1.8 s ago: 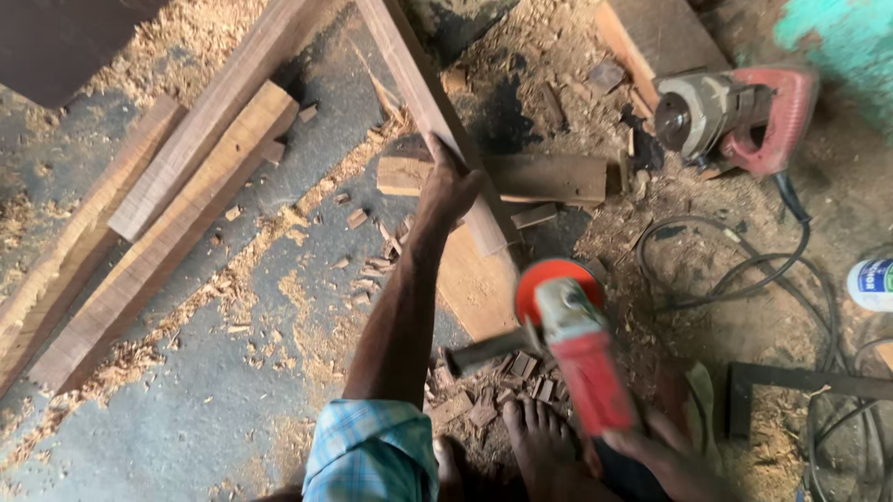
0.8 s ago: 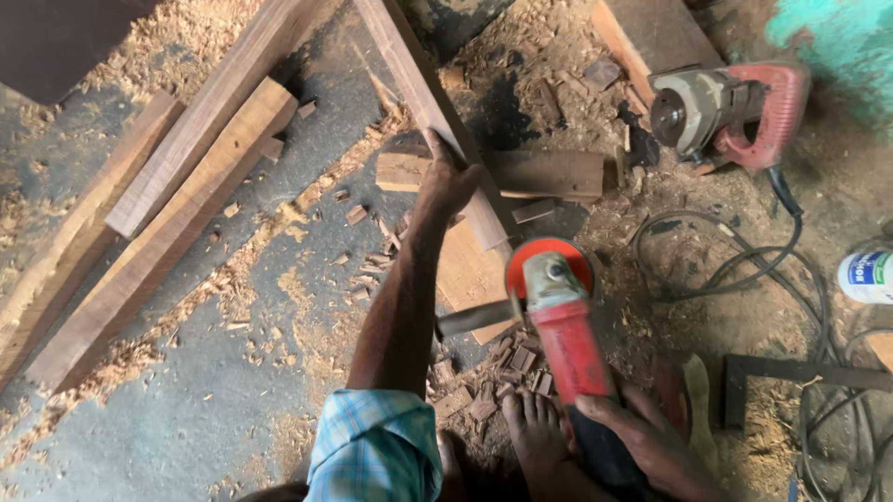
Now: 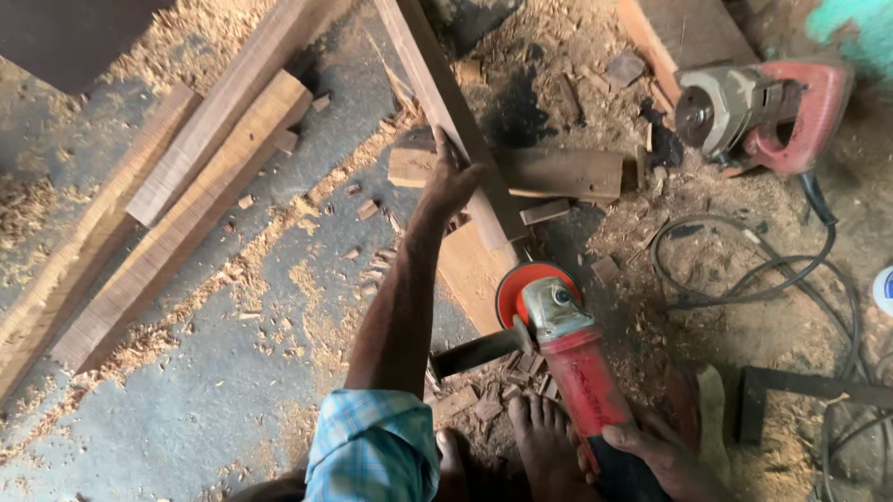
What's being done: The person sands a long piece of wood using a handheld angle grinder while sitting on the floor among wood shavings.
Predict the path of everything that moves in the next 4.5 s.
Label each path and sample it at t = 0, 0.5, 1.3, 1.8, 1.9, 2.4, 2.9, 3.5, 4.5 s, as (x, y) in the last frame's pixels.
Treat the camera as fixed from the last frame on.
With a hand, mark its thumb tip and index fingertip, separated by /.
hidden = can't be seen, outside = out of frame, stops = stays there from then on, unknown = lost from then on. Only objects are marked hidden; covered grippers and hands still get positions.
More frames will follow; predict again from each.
red angle grinder with orange disc: (578, 368) (568, 343) (615, 391) (595, 379) (624, 391) (568, 365) (595, 374) (576, 364) (556, 346)
right hand: (606, 418)/(582, 402) (596, 392)/(570, 384) (645, 463)/(633, 425) (622, 456)/(611, 399) (648, 468)/(635, 402) (598, 416)/(589, 392) (623, 440)/(622, 406) (605, 457)/(591, 416) (586, 424)/(574, 400)

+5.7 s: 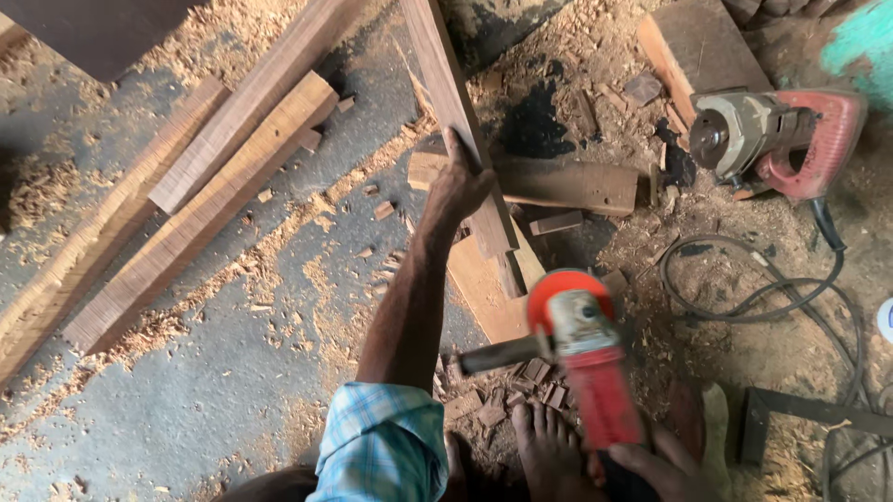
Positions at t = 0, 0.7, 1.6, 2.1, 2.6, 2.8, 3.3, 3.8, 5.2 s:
red angle grinder with orange disc: (596, 378) (557, 354) (629, 382) (588, 372) (588, 359) (625, 385) (585, 345) (688, 354) (869, 478)
left hand: (485, 176)/(441, 132) (488, 178)/(443, 132) (500, 166)/(451, 134) (503, 172)/(453, 140) (503, 171)/(453, 137) (500, 167)/(450, 134) (495, 169)/(453, 139) (440, 193)/(435, 207) outside
right hand: (620, 453)/(613, 409) (577, 408)/(558, 399) (656, 469)/(639, 433) (610, 435)/(598, 409) (614, 415)/(598, 405) (647, 448)/(635, 418) (612, 403)/(593, 391) (703, 431)/(657, 406) outside

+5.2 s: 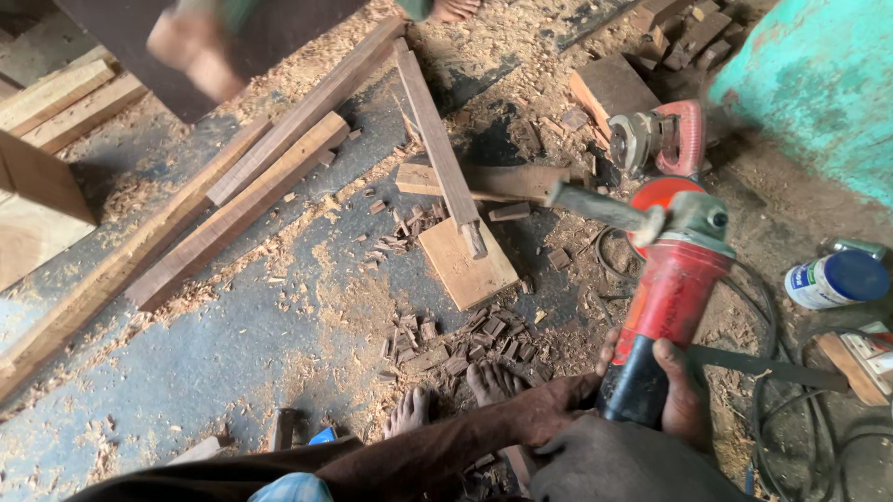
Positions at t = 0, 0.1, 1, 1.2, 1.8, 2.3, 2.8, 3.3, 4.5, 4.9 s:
red angle grinder with orange disc: (673, 293) (653, 285) (620, 260) (626, 272) (608, 286) (594, 297) (596, 285) (596, 275) (596, 209) (590, 224)
long wooden piece with tenon ends: (437, 141) (437, 141) (428, 118) (433, 101) (390, 68) (421, 152) (445, 125) (421, 128) (415, 114) (415, 114)
left hand: (602, 421)/(607, 397) (593, 420)/(595, 398) (452, 200)/(480, 199) (435, 162)/(480, 155) (340, 80)/(436, 78) (447, 233)/(468, 252) (383, 228)/(392, 235) (458, 183)/(422, 170) (534, 298)/(549, 335) (471, 243)/(470, 249)
right hand: (663, 342)/(617, 331) (647, 335)/(612, 320) (611, 305)/(599, 301) (608, 312)/(594, 312) unknown

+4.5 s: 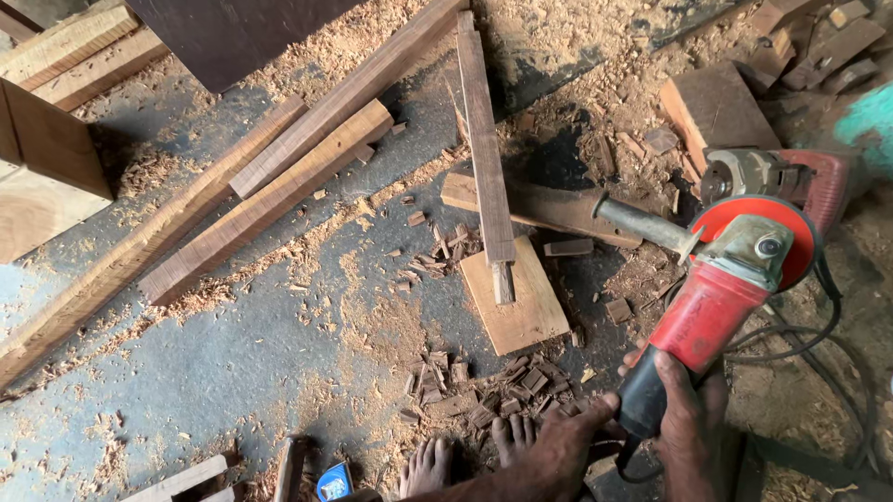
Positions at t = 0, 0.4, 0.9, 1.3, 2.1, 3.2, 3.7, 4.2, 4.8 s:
red angle grinder with orange disc: (705, 310) (691, 322) (540, 353) (551, 368) (569, 369) (561, 357) (563, 367) (571, 361) (538, 341)
left hand: (606, 400)/(617, 442) (532, 305)/(526, 306) (505, 197)/(462, 162) (503, 200)/(468, 174) (513, 197)/(472, 160) (512, 186)/(480, 152) stops
right hand: (662, 357)/(667, 333) (671, 379)/(659, 358) (560, 402)/(542, 395) (518, 426)/(525, 408) (588, 410)/(589, 394) (561, 449)/(560, 419) (568, 427)/(558, 412) (573, 409)/(567, 398) (534, 390)/(534, 373)

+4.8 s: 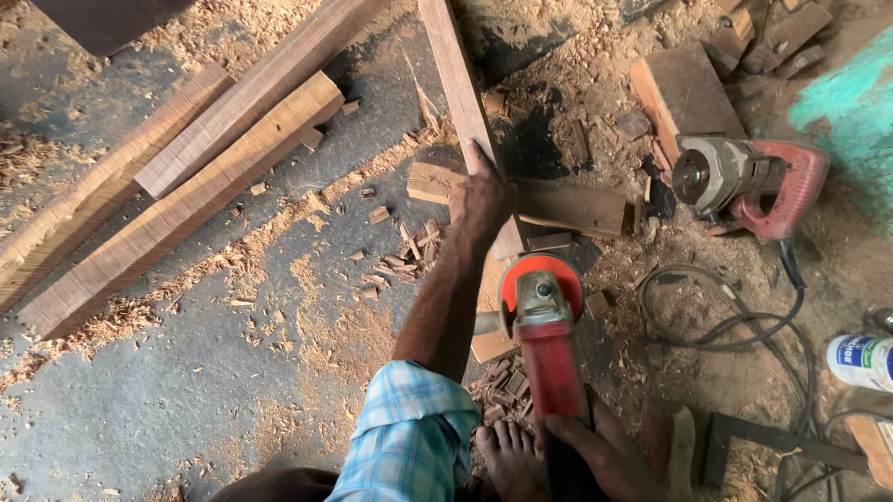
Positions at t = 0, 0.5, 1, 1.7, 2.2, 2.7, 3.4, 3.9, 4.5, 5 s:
red angle grinder with orange disc: (550, 360) (584, 381) (595, 387) (573, 370) (551, 356) (572, 386) (551, 370) (551, 364) (540, 364) (577, 372)
left hand: (503, 176)/(463, 139) (508, 175)/(458, 133) (505, 182)/(459, 143) (499, 183)/(451, 143) (500, 184)/(451, 144) (481, 181)/(443, 162) (489, 188)/(471, 135) (499, 183)/(452, 138) (490, 188)/(447, 142) (488, 186)/(442, 141)
right hand: (555, 419)/(545, 392) (600, 451)/(588, 412) (618, 438)/(623, 424) (600, 435)/(580, 409) (568, 414)/(557, 376) (600, 453)/(590, 418) (577, 427)/(570, 395) (576, 429)/(559, 407) (561, 426)/(549, 387) (610, 433)/(597, 411)

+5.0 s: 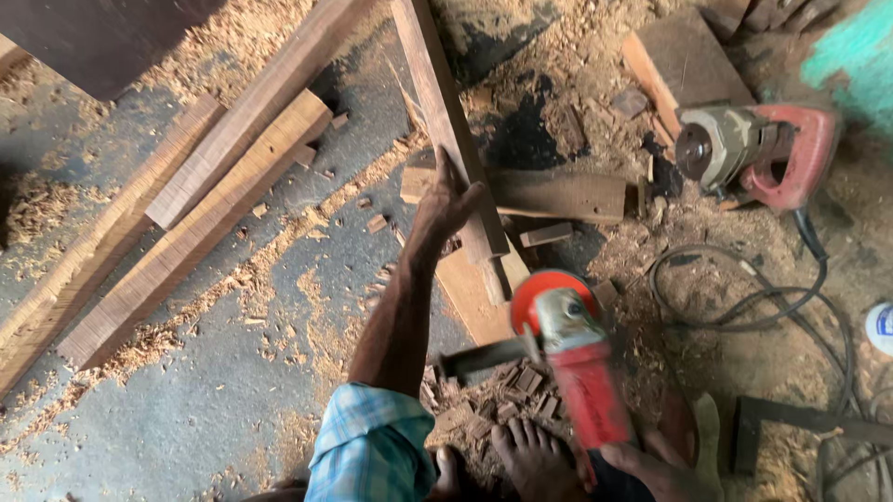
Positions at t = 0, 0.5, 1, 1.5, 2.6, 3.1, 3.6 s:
red angle grinder with orange disc: (583, 376) (583, 379) (554, 384) (538, 374) (569, 383) (574, 387) (546, 357)
left hand: (477, 192)/(430, 151) (476, 194)/(430, 154) (475, 189)/(429, 151) (476, 193)/(429, 154) (469, 194)/(427, 158) (473, 178)/(450, 139) (487, 190)/(438, 150)
right hand: (616, 440)/(608, 416) (612, 451)/(587, 420) (581, 449)/(558, 426) (560, 442)/(548, 406) (602, 443)/(592, 422) (610, 432)/(605, 426) (574, 404)/(572, 398)

